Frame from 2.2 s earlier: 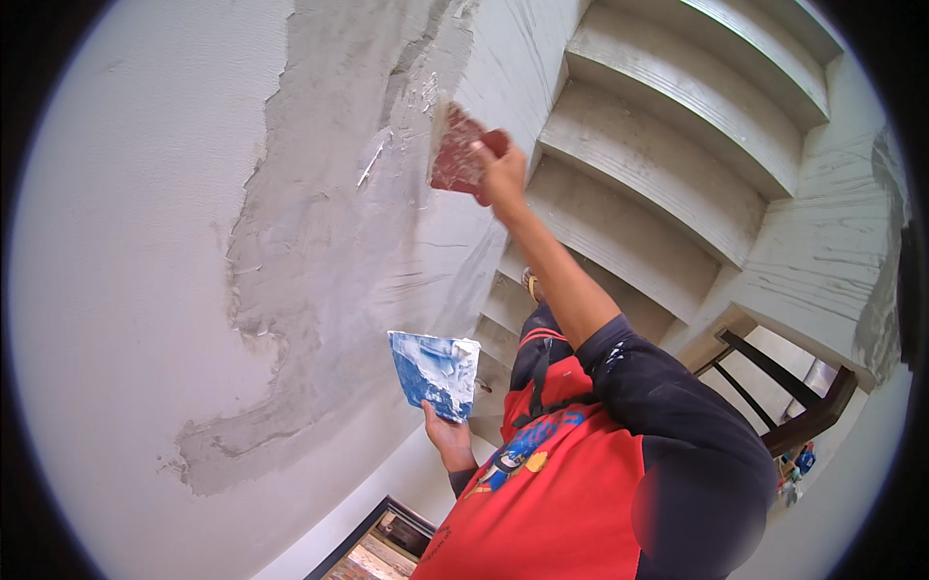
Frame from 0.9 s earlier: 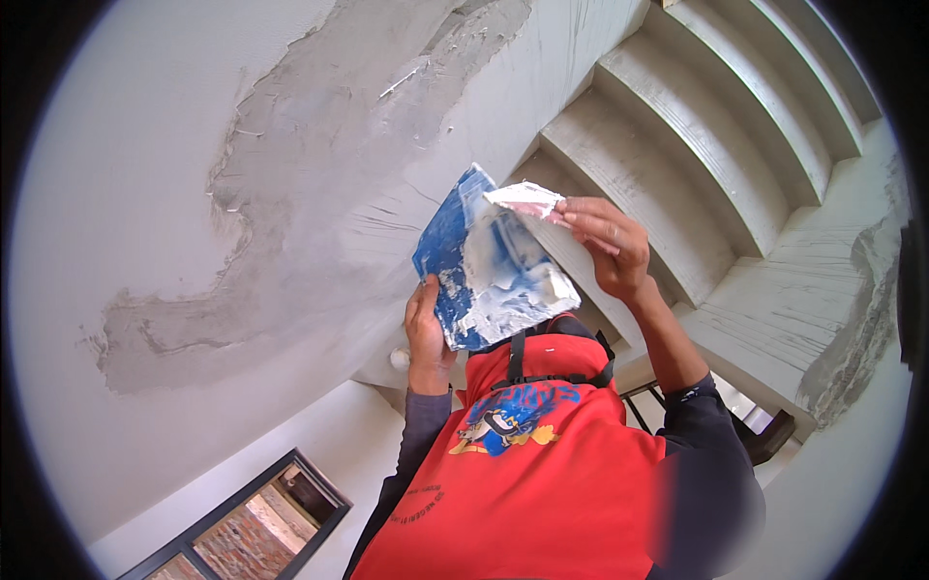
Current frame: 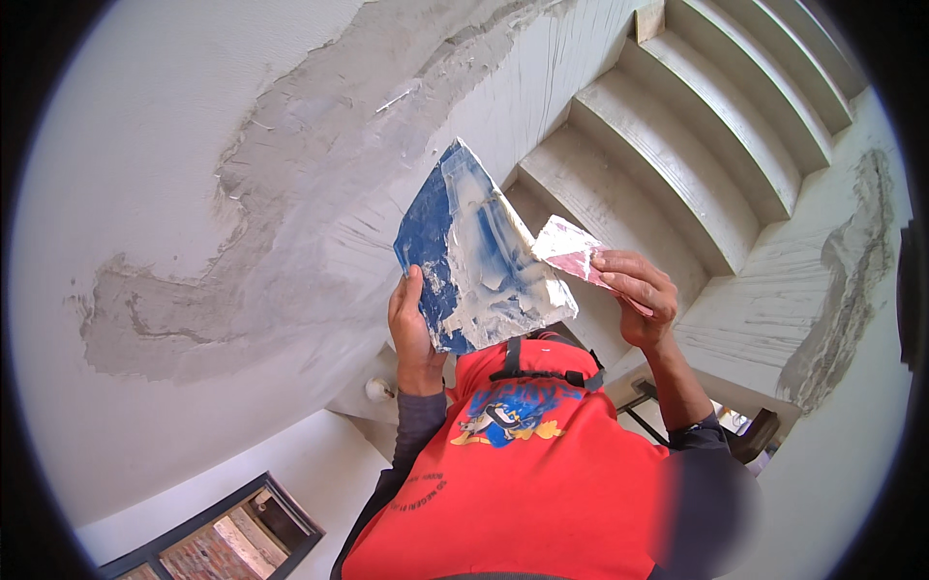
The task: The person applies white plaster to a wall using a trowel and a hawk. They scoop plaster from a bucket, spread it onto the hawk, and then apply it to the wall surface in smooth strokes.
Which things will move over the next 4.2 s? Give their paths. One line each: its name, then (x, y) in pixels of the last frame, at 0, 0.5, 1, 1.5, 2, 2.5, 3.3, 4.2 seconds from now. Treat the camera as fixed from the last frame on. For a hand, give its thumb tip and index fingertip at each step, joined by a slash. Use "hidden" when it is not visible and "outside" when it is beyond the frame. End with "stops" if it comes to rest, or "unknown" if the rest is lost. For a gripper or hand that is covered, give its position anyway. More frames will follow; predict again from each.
red plastic scraper: (575, 252) (575, 249) (510, 205) (535, 284) (576, 316) (516, 278) (468, 175) (422, 139)
blue plastic plaster hawk: (476, 254) (432, 255) (458, 277) (456, 272) (447, 272) (441, 277) (352, 337) (342, 354)
left hand: (413, 267)/(437, 253) (376, 287)/(395, 266) (394, 287)/(411, 272) (399, 280)/(416, 268) (400, 292)/(418, 289) (413, 295)/(419, 287) (322, 369)/(327, 357) (315, 378)/(321, 370)
right hand: (607, 286)/(600, 274) (626, 272)/(615, 266) (569, 197)/(536, 193) (583, 275)/(564, 267) (596, 295)/(583, 273) (535, 276)/(530, 257) (480, 168)/(487, 160) (418, 153)/(433, 134)

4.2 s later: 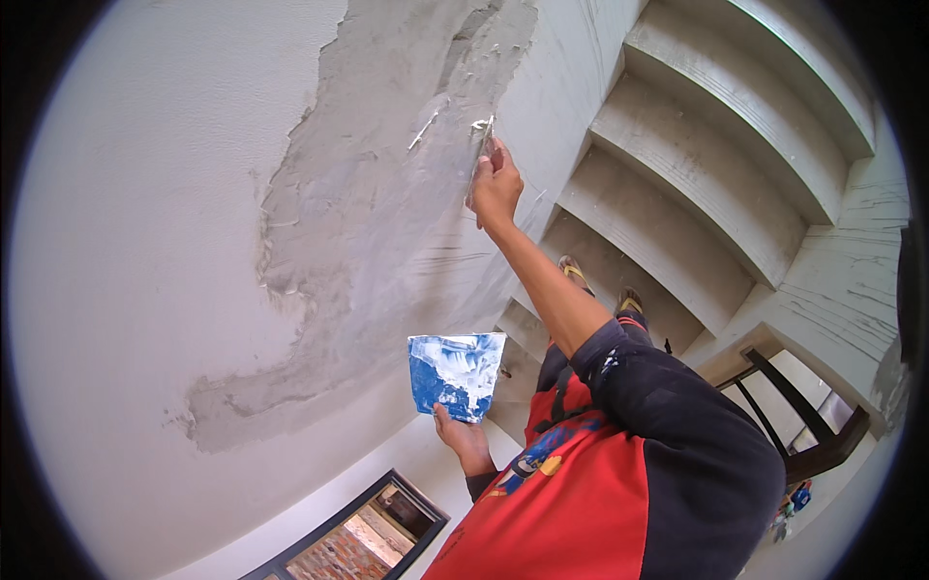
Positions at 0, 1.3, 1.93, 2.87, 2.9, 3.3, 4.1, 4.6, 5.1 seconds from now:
red plastic scraper: (485, 149) (467, 148) (420, 172) (484, 180) (492, 170) (462, 191) (498, 139) (508, 116) (481, 164)
right hand: (485, 166)/(494, 141) (467, 158)/(470, 144) (427, 190)/(426, 165) (487, 198)/(489, 176) (494, 189)/(498, 167) (468, 213)/(468, 193) (503, 142)/(509, 134) (513, 122)/(518, 113) (488, 162)/(494, 150)

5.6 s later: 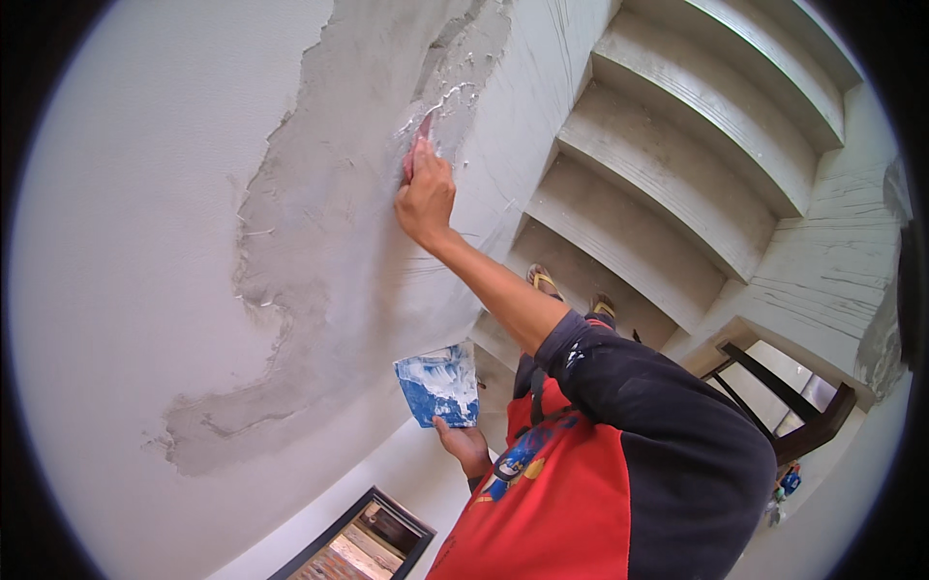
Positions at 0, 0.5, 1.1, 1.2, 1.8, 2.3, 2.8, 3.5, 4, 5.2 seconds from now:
red plastic scraper: (418, 142) (462, 123) (461, 134) (446, 127) (481, 122) (476, 136) (461, 168) (476, 162) (417, 203) (394, 194)
right hand: (416, 176)/(424, 139) (469, 133)/(472, 113) (474, 128)/(476, 126) (451, 135)/(455, 127) (488, 123)/(496, 116) (486, 137)/(491, 128) (473, 165)/(478, 156) (485, 165)/(488, 152) (421, 232)/(418, 210) (393, 233)/(392, 212)

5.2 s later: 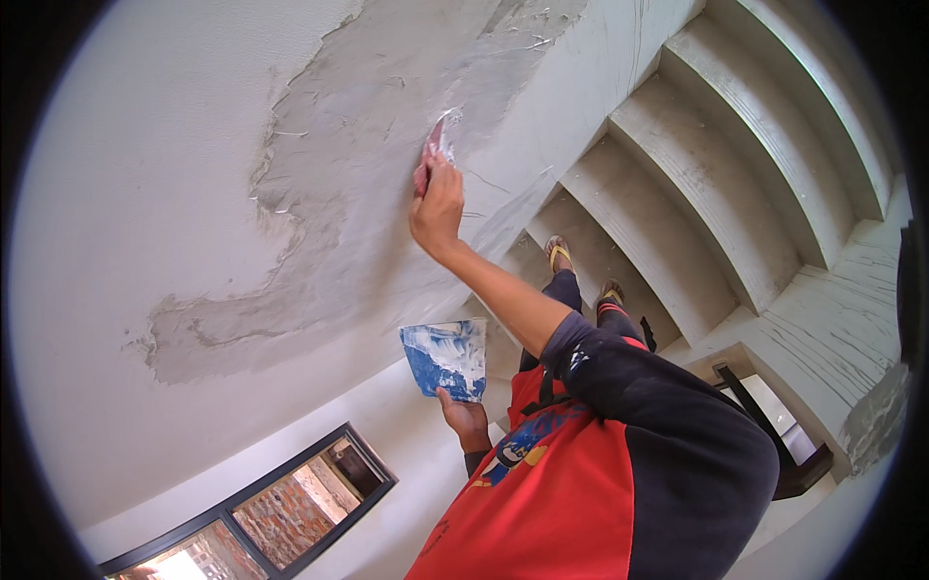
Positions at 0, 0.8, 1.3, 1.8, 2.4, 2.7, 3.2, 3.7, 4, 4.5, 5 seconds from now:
red plastic scraper: (436, 142) (422, 173) (447, 150) (456, 130) (508, 101) (446, 135) (548, 261) (624, 281) (593, 287) (583, 372) (574, 348)
blue plastic plaster hawk: (446, 358) (449, 351) (448, 355) (452, 353) (454, 357) (449, 352) (461, 341) (518, 302) (525, 322) (526, 306) (517, 310)
left hand: (436, 387)/(443, 368) (440, 382)/(447, 364) (441, 385)/(445, 367) (445, 384)/(451, 366) (448, 388)/(454, 369) (444, 382)/(449, 363) (439, 372)/(445, 357) (464, 311)/(482, 301) (469, 316)/(491, 305) (473, 307)/(491, 302) (476, 306)/(487, 313)
right hand: (427, 185)/(430, 161) (438, 200)/(436, 190) (444, 170)/(445, 163) (454, 171)/(457, 155) (514, 125)/(516, 116) (456, 171)/(450, 154) (566, 256)/(567, 246) (651, 285)/(651, 265) (620, 292)/(612, 281) (635, 358)/(626, 352) (607, 335)/(595, 334)

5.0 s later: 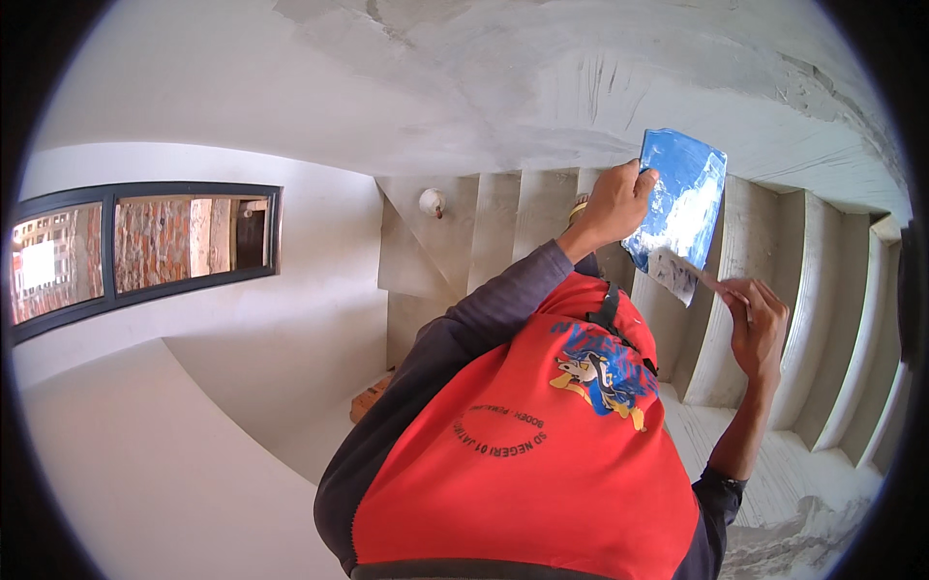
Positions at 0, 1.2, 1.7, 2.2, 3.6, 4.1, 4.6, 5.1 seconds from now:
red plastic scraper: (703, 277) (759, 274) (727, 305) (753, 278) (735, 342) (829, 294) (791, 320) (763, 362)
blue plastic plaster hawk: (676, 207) (681, 233) (672, 233) (669, 245) (662, 202) (694, 267) (691, 273) (686, 256)
left hand: (654, 171)/(640, 184) (659, 237)/(668, 260) (661, 225)/(648, 252) (653, 230)/(658, 260) (624, 193)/(636, 203) (675, 221)/(674, 243) (678, 215)/(676, 231) (670, 204)/(668, 222)
right hand: (738, 292)/(733, 282) (783, 289)/(783, 283) (749, 319)/(751, 313) (725, 344)/(758, 326) (746, 375)/(748, 357) (842, 324)/(847, 310) (812, 337)/(813, 326) (785, 362)/(783, 350)

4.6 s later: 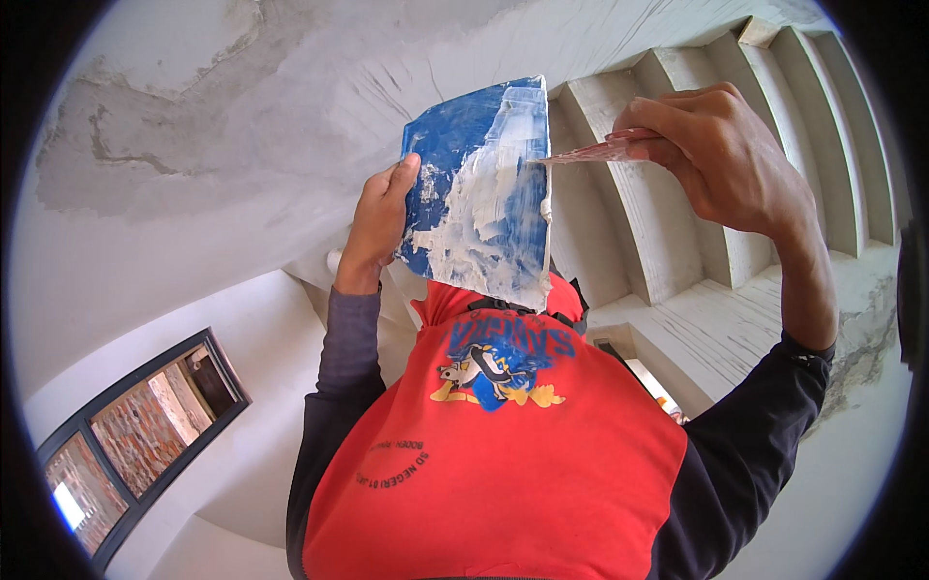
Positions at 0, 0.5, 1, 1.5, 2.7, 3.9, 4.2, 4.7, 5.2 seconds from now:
red plastic scraper: (595, 151) (602, 225) (630, 189) (595, 110) (654, 203) outside outside outside outside
blue plastic plaster hawk: (480, 193) (476, 180) (476, 170) (483, 184) (456, 171) (418, 209) (415, 209) stops
left hand: (414, 155)/(440, 167) (414, 150)/(438, 164) (412, 150)/(430, 161) (419, 148)/(441, 162) (398, 168)/(413, 169) (364, 206)/(378, 206) stops
right hand: (645, 146)/(634, 133) (634, 203)/(622, 192) (664, 127)/(651, 126) (606, 59)/(607, 43) (698, 184)/(681, 174) (570, 17)/(580, 7) outside outside outside

